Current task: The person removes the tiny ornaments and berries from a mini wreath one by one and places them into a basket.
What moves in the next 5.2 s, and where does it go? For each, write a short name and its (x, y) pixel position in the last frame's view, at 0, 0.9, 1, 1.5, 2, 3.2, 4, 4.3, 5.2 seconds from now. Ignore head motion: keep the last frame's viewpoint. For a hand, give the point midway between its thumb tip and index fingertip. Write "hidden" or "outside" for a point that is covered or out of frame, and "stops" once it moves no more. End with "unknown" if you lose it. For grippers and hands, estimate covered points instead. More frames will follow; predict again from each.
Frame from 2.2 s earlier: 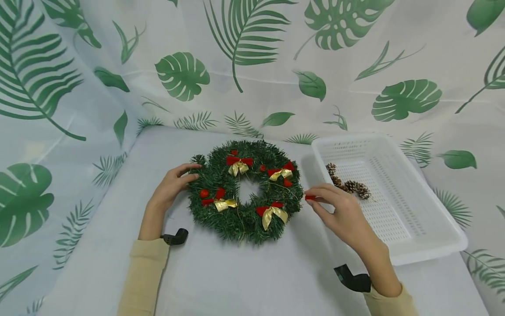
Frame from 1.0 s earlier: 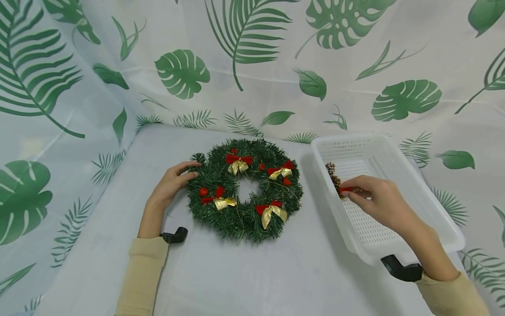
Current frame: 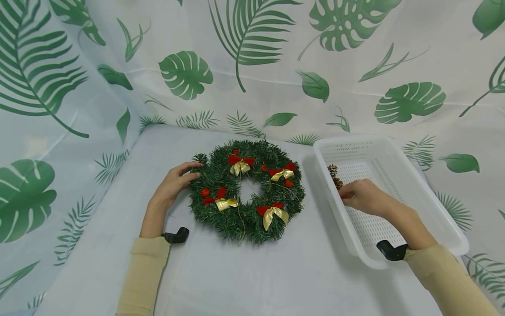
right hand: (345, 200) (343, 199) (343, 199) (342, 201) (341, 201) (349, 192) (348, 186) (343, 183) (321, 182)

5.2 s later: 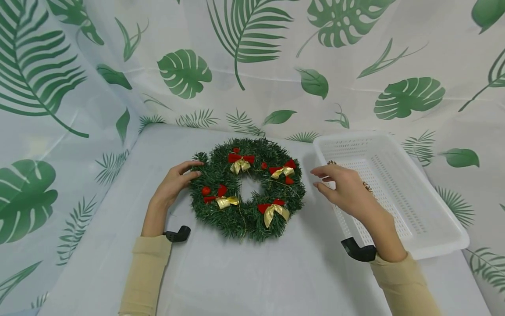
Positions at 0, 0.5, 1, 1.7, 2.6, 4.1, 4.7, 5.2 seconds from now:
small red ornament: (290, 181) (290, 181) (290, 181) (289, 181) (289, 181) (305, 181) (315, 179) (325, 180)
right hand: (321, 179) (311, 179) (301, 182) (295, 181) (295, 181) (309, 179) (318, 178) (330, 182)

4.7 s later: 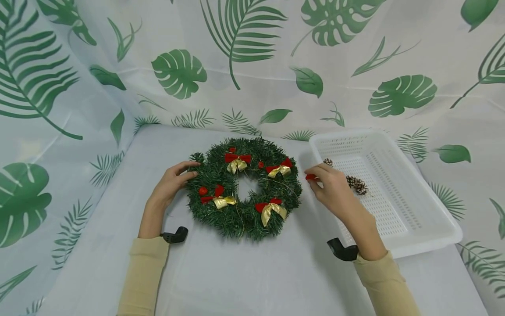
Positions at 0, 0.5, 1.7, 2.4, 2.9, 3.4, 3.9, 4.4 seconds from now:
small red ornament: (311, 177) (321, 178) (348, 177) (345, 187) (345, 193) stops
right hand: (314, 177) (326, 180) (354, 179) (348, 191) (347, 198) (347, 201) stops

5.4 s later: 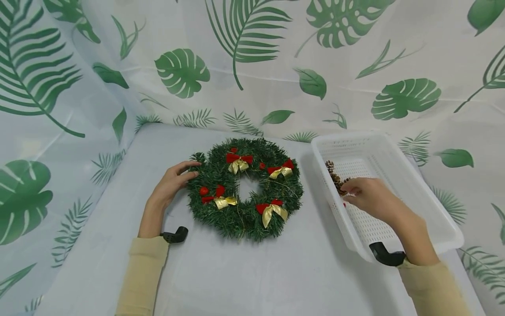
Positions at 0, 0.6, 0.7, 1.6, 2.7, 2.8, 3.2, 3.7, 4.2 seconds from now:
right hand: (348, 195) (350, 193) (350, 192) (331, 187) (286, 184) (282, 184) (263, 184) (244, 186) (224, 190)

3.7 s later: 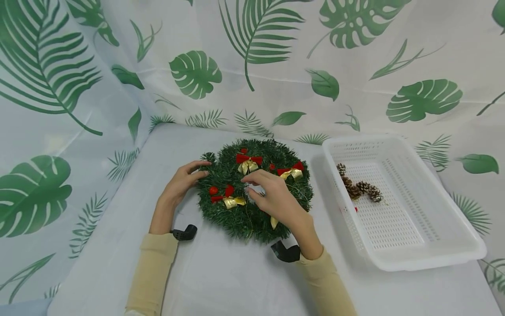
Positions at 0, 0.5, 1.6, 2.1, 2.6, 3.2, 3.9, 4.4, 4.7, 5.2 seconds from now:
small red ornament: (213, 190) (213, 190) (212, 189) (212, 190) (213, 190) (214, 189) (221, 188) (228, 190) (233, 191) (246, 190)
right hand: (253, 187) (233, 190) (219, 191) (219, 191) (219, 190) (221, 190) (227, 190) (234, 192) (239, 192) (251, 191)

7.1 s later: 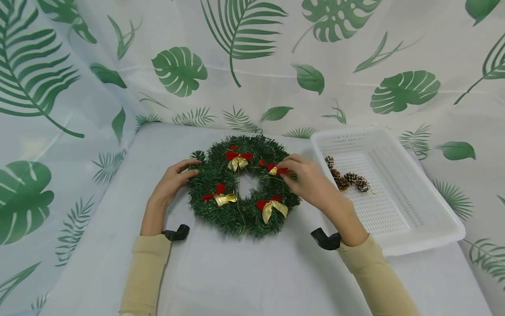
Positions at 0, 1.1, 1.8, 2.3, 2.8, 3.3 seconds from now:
small red ornament: (282, 171) (321, 162) (342, 160) (345, 161) (343, 165) (342, 166)
right hand: (288, 172) (327, 164) (347, 160) (350, 161) (347, 165) (346, 167)

